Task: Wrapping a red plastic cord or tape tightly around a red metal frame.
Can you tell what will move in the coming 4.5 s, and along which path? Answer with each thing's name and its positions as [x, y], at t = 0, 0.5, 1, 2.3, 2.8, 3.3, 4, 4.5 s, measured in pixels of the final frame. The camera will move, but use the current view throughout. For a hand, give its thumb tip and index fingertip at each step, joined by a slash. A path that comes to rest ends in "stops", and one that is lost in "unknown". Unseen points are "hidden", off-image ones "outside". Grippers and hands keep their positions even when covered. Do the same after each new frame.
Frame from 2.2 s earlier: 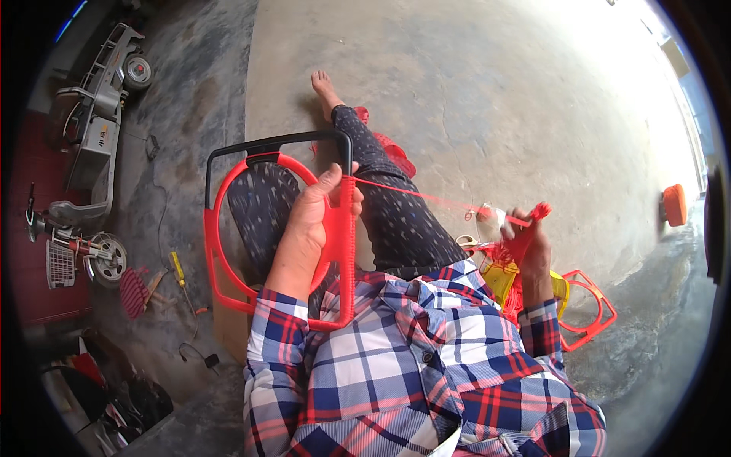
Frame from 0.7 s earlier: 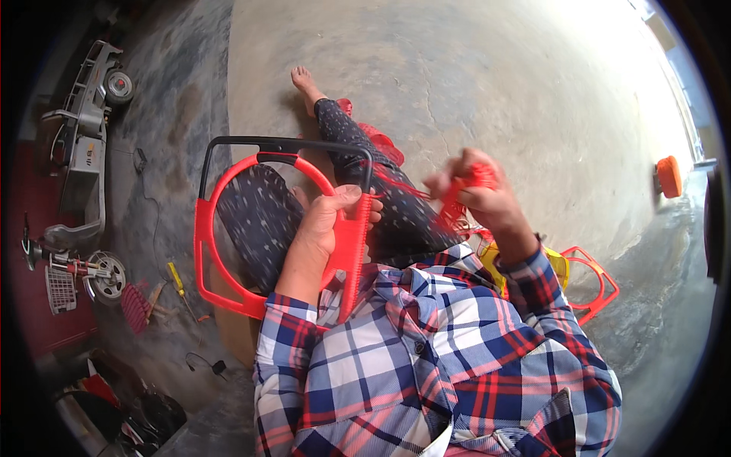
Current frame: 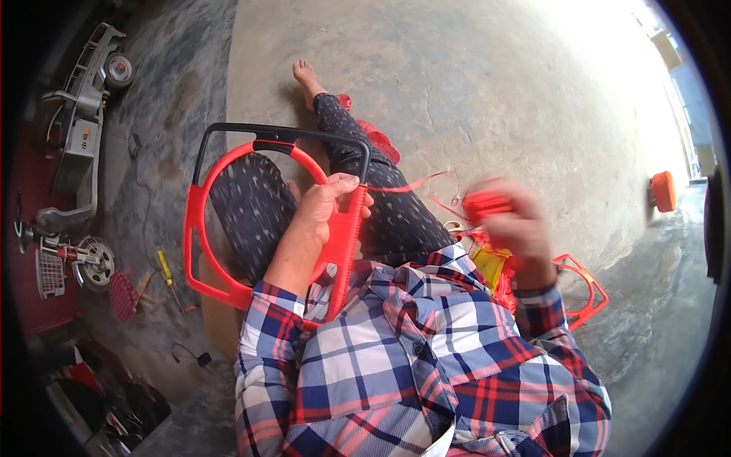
bundle of red plastic cord: [493, 213] [370, 164] [394, 191] [370, 146] [336, 153] [534, 169] [495, 159] [368, 175]
left hand: [354, 179]/[357, 182] [359, 180]/[363, 180] [355, 178]/[358, 181] [316, 179]/[313, 160] [325, 176]/[347, 170] [346, 186]/[355, 183] [345, 186]/[346, 180] [340, 178]/[355, 181]
right hand: [486, 225]/[474, 207] [355, 164]/[348, 138] [408, 191]/[409, 179] [351, 177]/[341, 166] [382, 181]/[390, 175] [520, 139]/[514, 123] [493, 148]/[483, 144] [355, 171]/[344, 145]

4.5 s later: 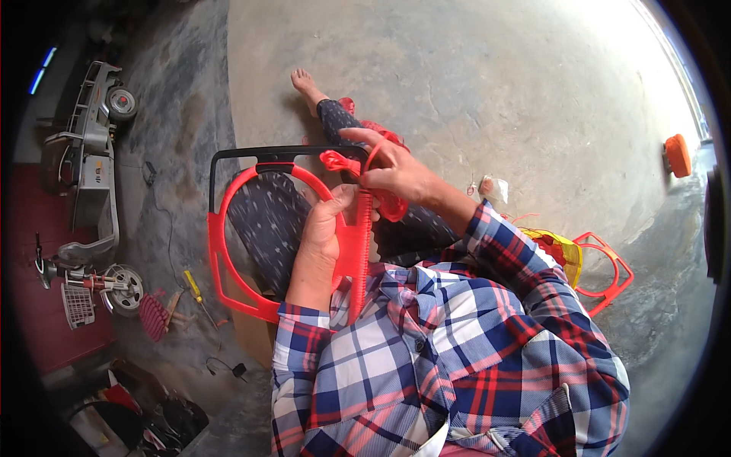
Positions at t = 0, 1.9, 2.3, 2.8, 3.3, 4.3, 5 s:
bundle of red plastic cord: [371, 181] [340, 148] [443, 160] [404, 194] [493, 168] [428, 177] [473, 180]
left hand: [345, 187]/[360, 187] [311, 181]/[346, 167] [328, 183]/[352, 179] [350, 191]/[363, 186] [352, 193]/[356, 181] [339, 186]/[354, 183] [328, 184]/[344, 173]
right hand: [358, 179]/[345, 154] [379, 153]/[382, 138] [470, 154]/[460, 146] [397, 176]/[389, 164] [488, 148]/[479, 142] [446, 169]/[437, 157] [467, 161]/[456, 162]

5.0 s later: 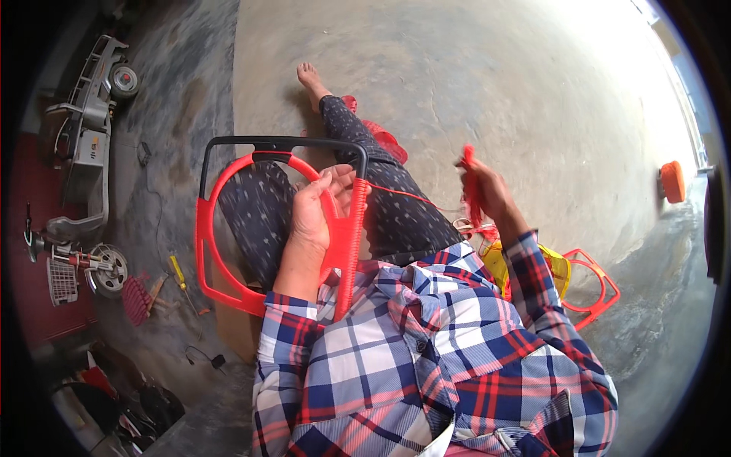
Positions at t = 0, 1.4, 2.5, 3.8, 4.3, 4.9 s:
bundle of red plastic cord: [472, 186] [426, 193] [405, 187] [482, 177] [449, 225] [387, 142]
left hand: [330, 177]/[347, 168] [351, 181]/[371, 178] [347, 179]/[370, 179] [341, 172]/[364, 174] [339, 177]/[358, 170] [324, 176]/[328, 156]
right hand: [468, 168]/[457, 168] [422, 170]/[416, 161] [386, 179]/[371, 158] [491, 155]/[486, 152] [433, 221]/[434, 224] [367, 164]/[349, 148]

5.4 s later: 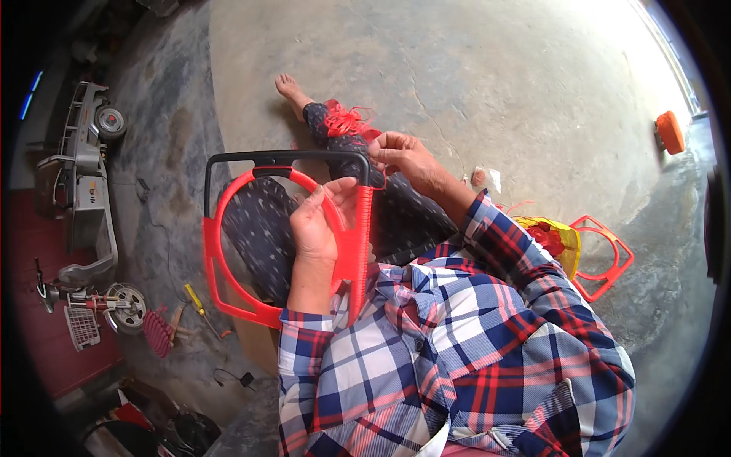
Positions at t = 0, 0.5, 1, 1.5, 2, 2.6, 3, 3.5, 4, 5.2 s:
red and black frame: [288, 240] [287, 241] [280, 263] [281, 258] [282, 259] [280, 246] stops
bundle of red plastic cord: [346, 122] [354, 86] [354, 86] [368, 87] [331, 35] [258, 144] [280, 162] [466, 168] [345, 178] [332, 166]
left hand: [316, 186]/[349, 180] [317, 202]/[351, 192] [338, 240]/[372, 226] [352, 239]/[391, 229] [327, 223]/[360, 210] [304, 192]/[330, 173] [298, 187]/[330, 168] [321, 187]/[343, 177] [327, 188]/[349, 177] [328, 187]/[351, 181]
right hand: [372, 153]/[372, 156] [403, 142]/[404, 147] [392, 126]/[395, 132] [384, 126]/[390, 126] [393, 85]/[379, 90] [366, 162]/[356, 158] [363, 175]/[359, 175] [528, 112]/[509, 107] [382, 168]/[377, 162] [353, 182]/[337, 153]

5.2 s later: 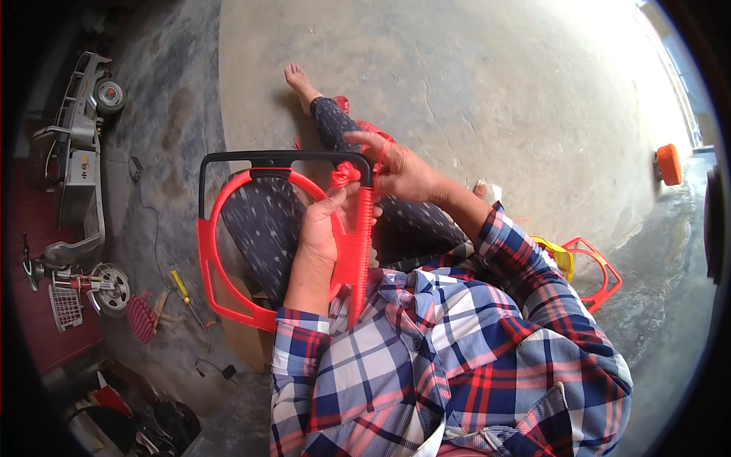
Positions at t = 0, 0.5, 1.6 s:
bundle of red plastic cord: [363, 171] [369, 170] [418, 210]
left hand: [337, 187]/[361, 183] [332, 185]/[357, 181] [324, 186]/[345, 175]
right hand: [365, 184]/[350, 152] [407, 170]/[403, 151] [408, 212]/[405, 213]

